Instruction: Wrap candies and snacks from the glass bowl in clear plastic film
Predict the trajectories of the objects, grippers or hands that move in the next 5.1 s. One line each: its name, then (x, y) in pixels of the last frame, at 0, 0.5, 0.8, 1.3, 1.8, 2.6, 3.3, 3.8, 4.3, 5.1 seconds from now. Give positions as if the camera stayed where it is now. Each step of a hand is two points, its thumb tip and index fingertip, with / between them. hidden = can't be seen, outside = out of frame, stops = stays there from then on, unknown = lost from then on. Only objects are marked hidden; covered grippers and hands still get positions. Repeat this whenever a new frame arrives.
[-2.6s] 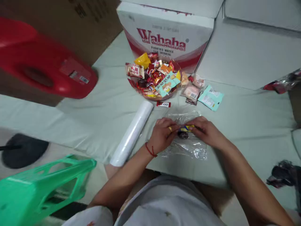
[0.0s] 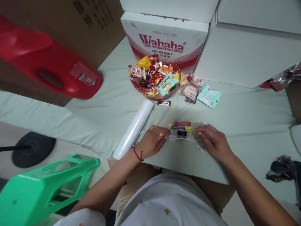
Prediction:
left hand: (166, 138)/(170, 138) (169, 136)/(172, 136) (169, 130)/(169, 133) (168, 130)/(171, 129) (168, 132)/(172, 129) (173, 132)/(175, 130) (170, 127)/(170, 133) (168, 127)/(167, 131) (173, 128)/(169, 133) (185, 139)/(190, 126)
right hand: (200, 133)/(195, 133) (200, 149)/(194, 146) (198, 128)/(196, 131) (202, 128)/(202, 131) (183, 132)/(181, 131) (181, 127)/(185, 129) (183, 127)/(187, 129) (183, 127)/(186, 128) (183, 127)/(186, 128) (184, 125)/(183, 126)

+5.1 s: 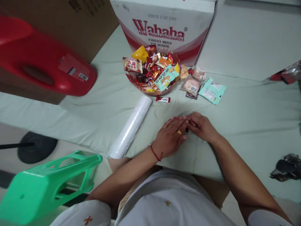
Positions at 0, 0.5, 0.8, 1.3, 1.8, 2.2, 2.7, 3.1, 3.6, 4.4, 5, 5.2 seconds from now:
candies wrapped in clear film: (185, 125) (189, 123) (190, 123) (191, 125) (192, 126) (190, 126) (179, 135) (183, 138) (184, 139) (183, 136) (187, 135) (186, 134)
left hand: (185, 138)/(191, 124) (184, 135)/(188, 122) (182, 132)/(188, 125) (188, 128)/(191, 120) (190, 126)/(189, 122) (187, 125)/(187, 122) (183, 123)/(185, 119) (185, 130)/(187, 130) (182, 129)/(186, 129) (181, 129)/(185, 128) (185, 132)/(188, 132) (184, 133)/(189, 134)
right hand: (185, 123)/(184, 123) (197, 119)/(196, 118) (201, 113)/(198, 110) (204, 116)/(201, 113) (200, 121)/(200, 121) (191, 121)/(192, 123) (183, 139)/(176, 131) (187, 156)/(183, 148) (183, 159)/(174, 155) (182, 150)/(176, 147) (188, 145)/(184, 145) (187, 140)/(185, 140)

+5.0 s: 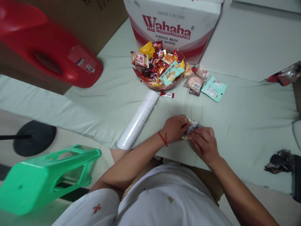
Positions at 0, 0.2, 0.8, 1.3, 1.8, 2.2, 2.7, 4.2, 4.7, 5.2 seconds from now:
roll of plastic film: (138, 120) (138, 120) (138, 120) (138, 120) (138, 120) (138, 120) (138, 120) (138, 120) (138, 120) (146, 131)
left hand: (187, 126)/(190, 127) (187, 127)/(191, 128) (188, 130)/(190, 128) (185, 132)/(189, 130) (168, 130)/(178, 128) (171, 135)/(183, 130) (173, 140)/(188, 128) (171, 140)/(170, 140) (123, 147)/(120, 137) (147, 149)/(143, 147)
right hand: (191, 138)/(187, 136) (189, 132)/(188, 133) (194, 129)/(193, 128) (197, 136)/(188, 127) (198, 137)/(185, 128) (207, 139)/(197, 134) (195, 136)/(186, 129) unknown

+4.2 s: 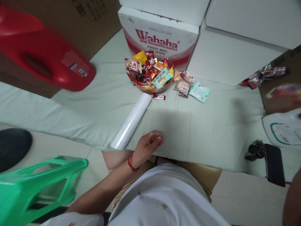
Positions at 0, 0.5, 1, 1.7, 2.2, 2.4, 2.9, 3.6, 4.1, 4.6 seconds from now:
roll of plastic film: (132, 122) (132, 122) (140, 129) (161, 128) (156, 127) (158, 128) (162, 131) (166, 141) (157, 136) (157, 137)
clear plastic film sheet: hidden hidden hidden hidden hidden hidden hidden hidden (177, 136) (183, 137)
left hand: (163, 136)/(163, 137) (118, 143)/(116, 134) (141, 145)/(138, 145) (156, 147)/(157, 137) (153, 142)/(158, 139) unknown

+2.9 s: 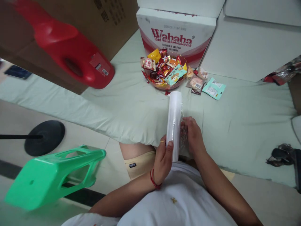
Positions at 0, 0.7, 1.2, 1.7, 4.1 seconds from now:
roll of plastic film: (174, 126) (178, 136) (169, 131) (169, 132) (160, 124)
clear plastic film sheet: hidden hidden (189, 132) (196, 132) hidden
left hand: (171, 140)/(174, 135) (176, 125)/(182, 126) (170, 123)/(169, 120) (173, 133)/(168, 123) (166, 114)/(167, 108)
right hand: (187, 118)/(182, 122) (185, 120)/(184, 126) (205, 114)/(202, 121) (223, 117)/(220, 123) unknown

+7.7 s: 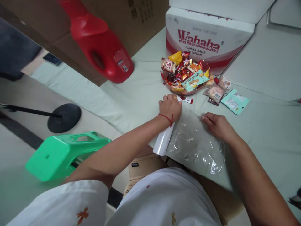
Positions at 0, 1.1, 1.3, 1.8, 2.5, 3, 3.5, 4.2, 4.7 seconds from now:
roll of plastic film: (167, 127) (156, 113) (154, 121) stops
clear plastic film sheet: (198, 142) (215, 152) (211, 144) (204, 131) (205, 130) (206, 130) (205, 134) (199, 136) (205, 139)
left hand: (180, 101)/(175, 97) (170, 104)/(167, 95) (199, 118)/(196, 107) (194, 107)/(189, 116) (191, 105)/(189, 112) (191, 105)/(189, 111) (192, 121)/(191, 117) (186, 160)/(183, 154) (202, 128)/(198, 118)
right hand: (201, 118)/(207, 125) (235, 138)/(233, 145) (224, 125)/(224, 134) (229, 128)/(229, 128) (234, 130)/(229, 136) (232, 144)/(235, 149) (228, 153)/(230, 158) (221, 159)/(222, 164) (221, 120)/(221, 120)

